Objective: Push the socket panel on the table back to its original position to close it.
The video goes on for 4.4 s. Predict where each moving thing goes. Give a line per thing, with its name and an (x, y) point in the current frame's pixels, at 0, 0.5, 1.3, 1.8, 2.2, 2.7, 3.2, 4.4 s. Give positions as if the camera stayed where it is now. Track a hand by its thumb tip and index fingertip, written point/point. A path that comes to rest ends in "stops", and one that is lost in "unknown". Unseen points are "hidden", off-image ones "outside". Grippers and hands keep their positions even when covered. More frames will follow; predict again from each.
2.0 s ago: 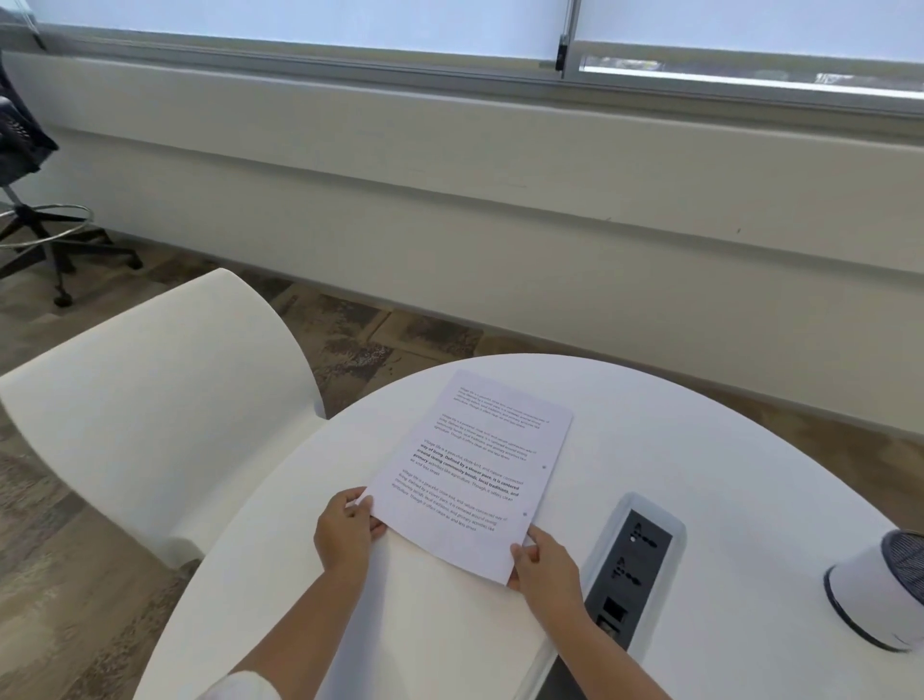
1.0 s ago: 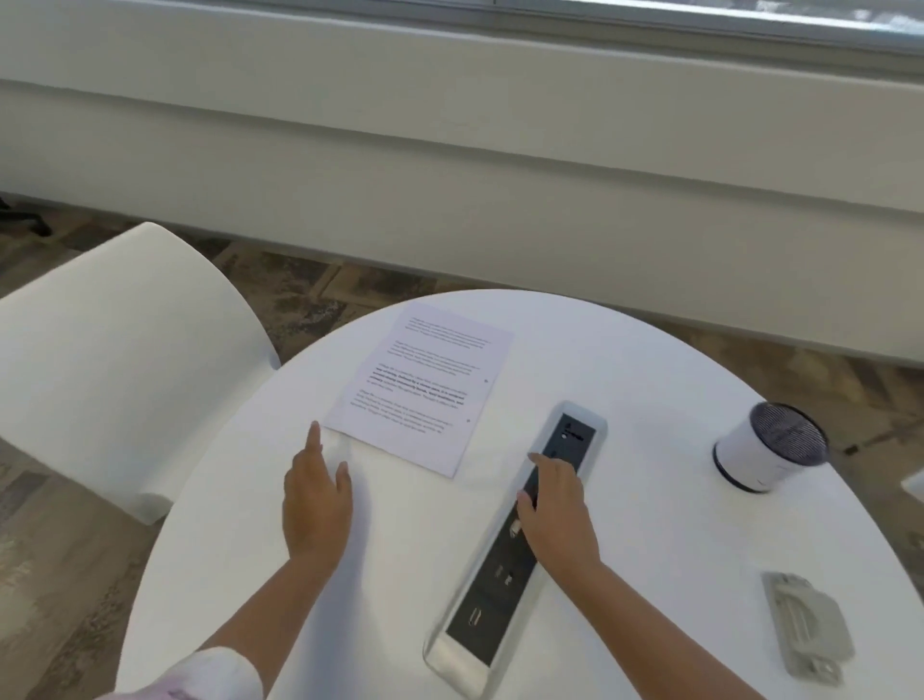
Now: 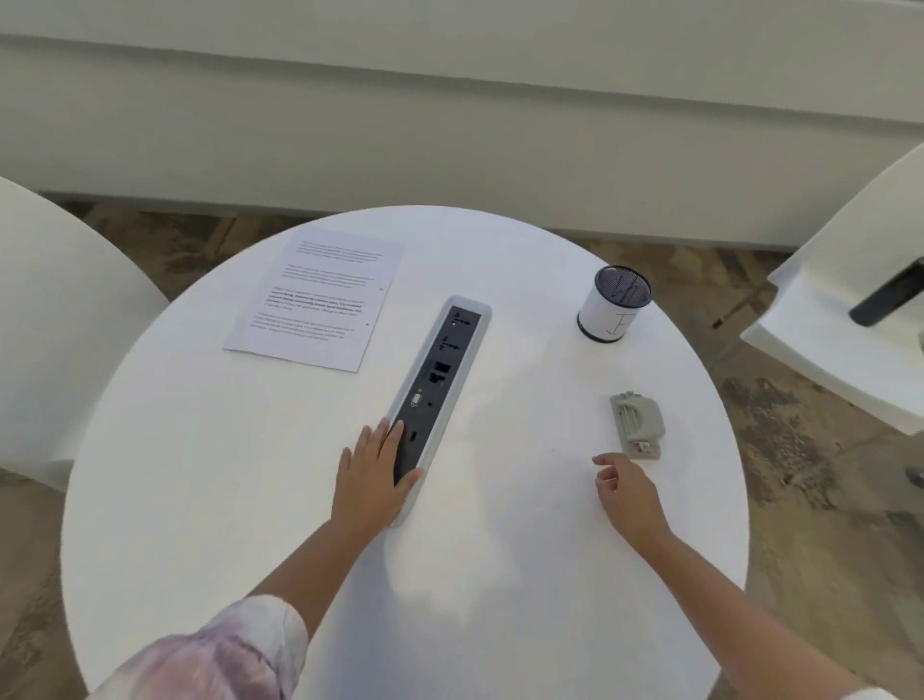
left hand: (423, 463)/(395, 420) (408, 457)/(397, 430) (405, 454)/(398, 428) (403, 453)/(398, 429) (404, 453)/(399, 433) (405, 452)/(400, 432) (403, 451)/(397, 431) (422, 428)/(408, 396)
right hand: (608, 483)/(595, 465) (555, 454)/(557, 444) (559, 446)/(555, 451) (573, 431)/(567, 433) (612, 303)/(611, 307) (632, 274)/(629, 284) (593, 296)/(598, 296) (557, 474)/(559, 479)

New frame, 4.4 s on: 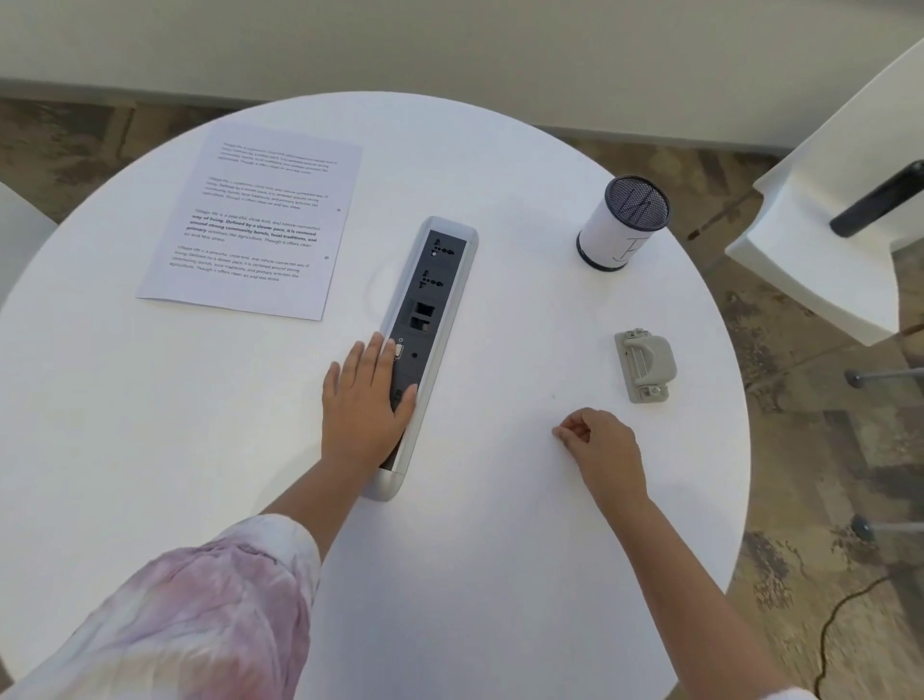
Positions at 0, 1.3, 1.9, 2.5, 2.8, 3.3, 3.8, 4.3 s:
tiny white paper scrap: hidden hidden hidden (576, 354) (650, 210) hidden hidden hidden
right hand: (561, 425)/(563, 430) (573, 421)/(570, 422) (556, 407)/(554, 400) (607, 350)/(574, 354) (692, 196)/(648, 208) (691, 149)/(650, 187) (568, 345)/(566, 337) (558, 399)/(559, 395)

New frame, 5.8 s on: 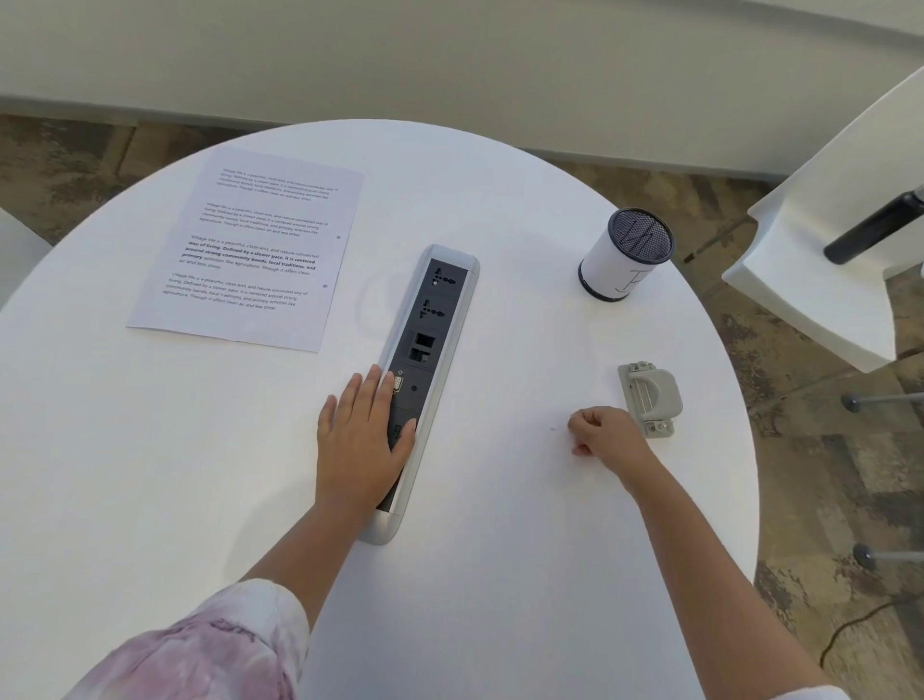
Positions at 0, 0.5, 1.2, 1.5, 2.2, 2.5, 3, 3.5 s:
left hand: (406, 419)/(385, 377) (406, 420)/(385, 377) (406, 420)/(387, 378) (406, 421)/(385, 378) (406, 420)/(387, 378) (406, 421)/(386, 379) (412, 417)/(389, 377) (336, 481)/(336, 428)
right hand: (573, 423)/(581, 438) (558, 431)/(554, 431) (571, 427)/(562, 431) (559, 420)/(557, 430) (664, 240)/(657, 263) (670, 229)/(651, 235) (598, 327)/(607, 297) (507, 462)/(528, 409)

